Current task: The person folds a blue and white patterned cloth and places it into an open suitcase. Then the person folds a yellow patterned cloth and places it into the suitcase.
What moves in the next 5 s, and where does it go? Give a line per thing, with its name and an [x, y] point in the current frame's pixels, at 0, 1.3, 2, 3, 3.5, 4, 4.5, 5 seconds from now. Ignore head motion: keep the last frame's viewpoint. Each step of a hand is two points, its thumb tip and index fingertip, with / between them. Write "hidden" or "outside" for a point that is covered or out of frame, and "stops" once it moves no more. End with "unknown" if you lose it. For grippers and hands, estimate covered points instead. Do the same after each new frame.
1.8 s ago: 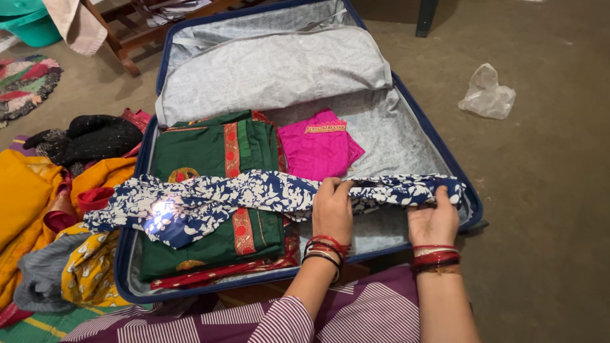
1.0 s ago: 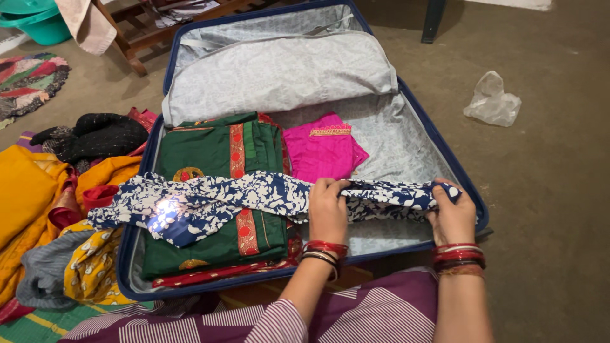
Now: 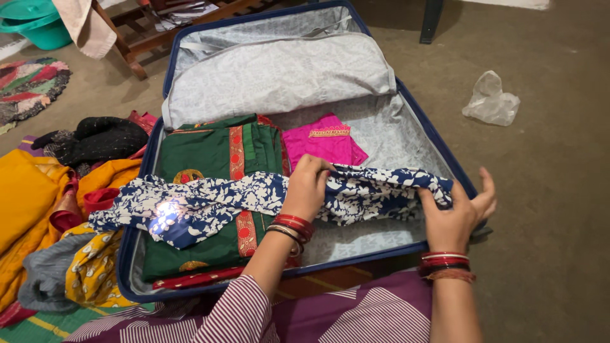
blue and white floral cloth: [272, 193] [261, 196] [256, 200] [254, 197] [256, 198] [258, 198] [255, 197] [252, 200]
left hand: [327, 172]/[328, 168] [342, 214]/[340, 201] [334, 209]/[330, 205] [335, 216]/[328, 210] [326, 201]/[326, 201] [332, 206]/[326, 203] [326, 200]/[323, 196] [335, 209]/[333, 204]
right hand: [425, 192]/[445, 184] [386, 207]/[391, 200] [389, 206]/[393, 200] [359, 190]/[371, 188] [365, 187]/[374, 185] [366, 187]/[375, 185] [360, 192]/[371, 188] [340, 214]/[340, 196]

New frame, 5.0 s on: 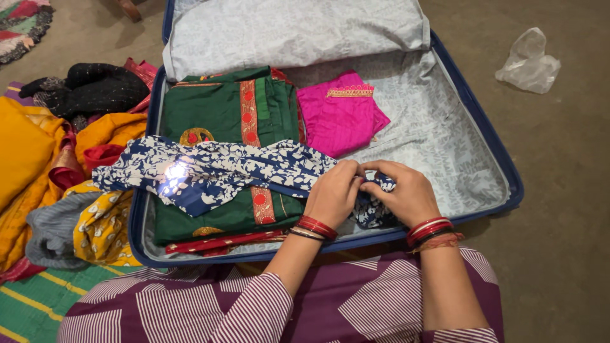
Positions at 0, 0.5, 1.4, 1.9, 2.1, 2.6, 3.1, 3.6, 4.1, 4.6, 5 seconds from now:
blue and white floral cloth: [269, 166] [269, 165] [267, 167] [262, 168] [261, 169] [263, 168] [266, 172] [266, 174] [267, 177] [302, 170] [294, 169]
left hand: [360, 179]/[358, 174] [362, 180]/[357, 175] [343, 185]/[340, 181] [331, 194]/[326, 186] [330, 188]/[328, 178] [332, 183]/[329, 176] [342, 174]/[338, 169] [352, 176]/[347, 172] [352, 183]/[348, 175] [301, 187]/[296, 183] [249, 167]/[240, 168]
right hand: [365, 185]/[366, 165] [369, 182]/[371, 173] [375, 178]/[376, 171] [375, 181]/[377, 173] [374, 182]/[375, 174] [374, 181]/[378, 174] [369, 187]/[367, 175] [368, 187]/[368, 165] [380, 170]/[379, 165] [399, 163]/[397, 156] [437, 149]/[434, 145]

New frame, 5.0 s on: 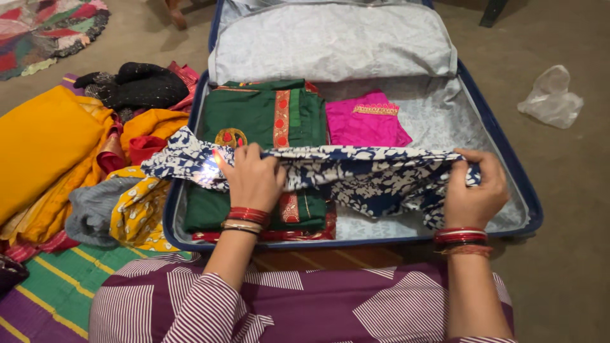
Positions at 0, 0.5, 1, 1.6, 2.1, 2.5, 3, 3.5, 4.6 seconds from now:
blue and white floral cloth: [324, 169] [338, 158] [323, 154] [322, 171] [325, 170] [341, 166] [346, 171] [333, 162] [335, 165]
left hand: [283, 163]/[274, 164] [262, 127]/[260, 125] [262, 164]/[258, 158] [260, 182]/[255, 176] [247, 175]/[251, 163] [335, 191]/[332, 171] [334, 151]/[331, 149] [343, 196]/[338, 180] [331, 180]/[327, 177]
right hand: [462, 162]/[459, 158] [474, 138]/[474, 135] [442, 165]/[445, 159] [433, 179]/[437, 174] [434, 179]/[437, 173] [435, 180]/[437, 174] [432, 181]/[434, 175] [433, 180]/[435, 175] [437, 180]/[439, 176]

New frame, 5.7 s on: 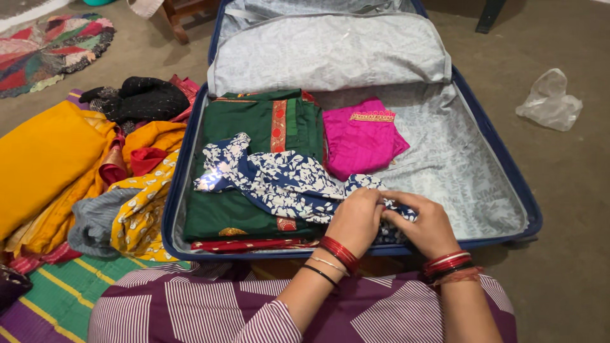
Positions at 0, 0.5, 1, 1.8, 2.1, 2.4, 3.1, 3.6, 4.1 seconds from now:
blue and white floral cloth: [310, 188] [303, 188] [298, 183] [400, 185] [404, 175] [405, 162] [432, 185] [433, 193] [437, 193]
left hand: [381, 206]/[377, 202] [359, 216]/[353, 201] [342, 211]/[339, 205] [388, 201]/[383, 191] [381, 199]/[382, 169] [383, 190]/[379, 135] [382, 194]/[379, 171] [401, 211]/[402, 195] [422, 216]/[418, 207]
right hand: [385, 212]/[384, 192] [386, 210]/[392, 200] [387, 211]/[392, 202] [474, 166]/[475, 161] [509, 155]/[510, 148] [528, 155]/[528, 149] [503, 176]/[504, 169] [500, 177]/[499, 173] [501, 180]/[502, 177]

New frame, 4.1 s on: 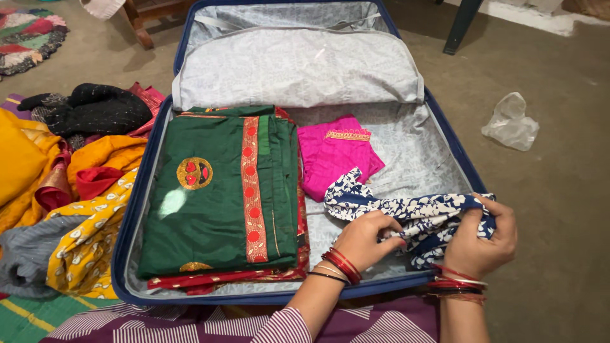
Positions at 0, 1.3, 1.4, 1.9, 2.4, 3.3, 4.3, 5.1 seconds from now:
blue and white floral cloth: [415, 219] [411, 223] [411, 223] [411, 223] [408, 218] [394, 235] [390, 236] [407, 230]
left hand: [400, 243]/[396, 233] [377, 221]/[383, 211] [377, 221]/[381, 211] [367, 206]/[365, 204] [371, 179]/[372, 179] [387, 208]/[382, 205] [366, 226]/[367, 220] [368, 216]/[364, 217]
right hand: [476, 208]/[477, 205] [469, 210]/[469, 206] [468, 210]/[469, 206] [468, 209]/[470, 206] [469, 210]/[471, 208] [390, 216]/[407, 210] [422, 214]/[427, 208] [455, 213]/[462, 207]

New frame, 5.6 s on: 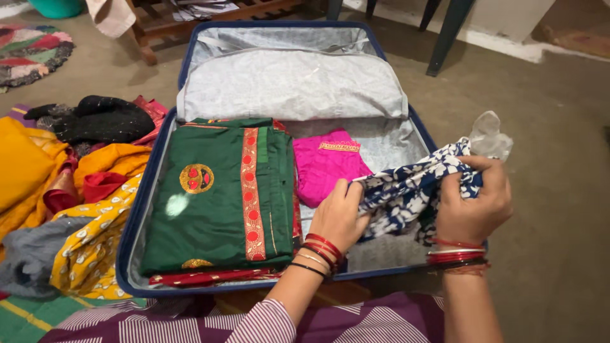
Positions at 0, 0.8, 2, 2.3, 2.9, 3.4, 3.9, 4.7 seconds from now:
blue and white floral cloth: [405, 195] [411, 197] [401, 208] [396, 203] [385, 212] [239, 199] [220, 191] [225, 181]
left hand: [366, 210]/[359, 193] [335, 206]/[336, 202] [317, 178]/[311, 171] [314, 188]/[308, 180] [301, 217]/[290, 194] [219, 234]/[217, 227] [224, 233]/[225, 226] [237, 232]/[237, 225]
right hand: [459, 174]/[464, 166] [490, 165]/[494, 155] [487, 194]/[492, 189] [479, 196]/[485, 192] [477, 189]/[480, 182] [245, 124]/[249, 103] [233, 178]/[237, 151] [226, 226]/[221, 223]

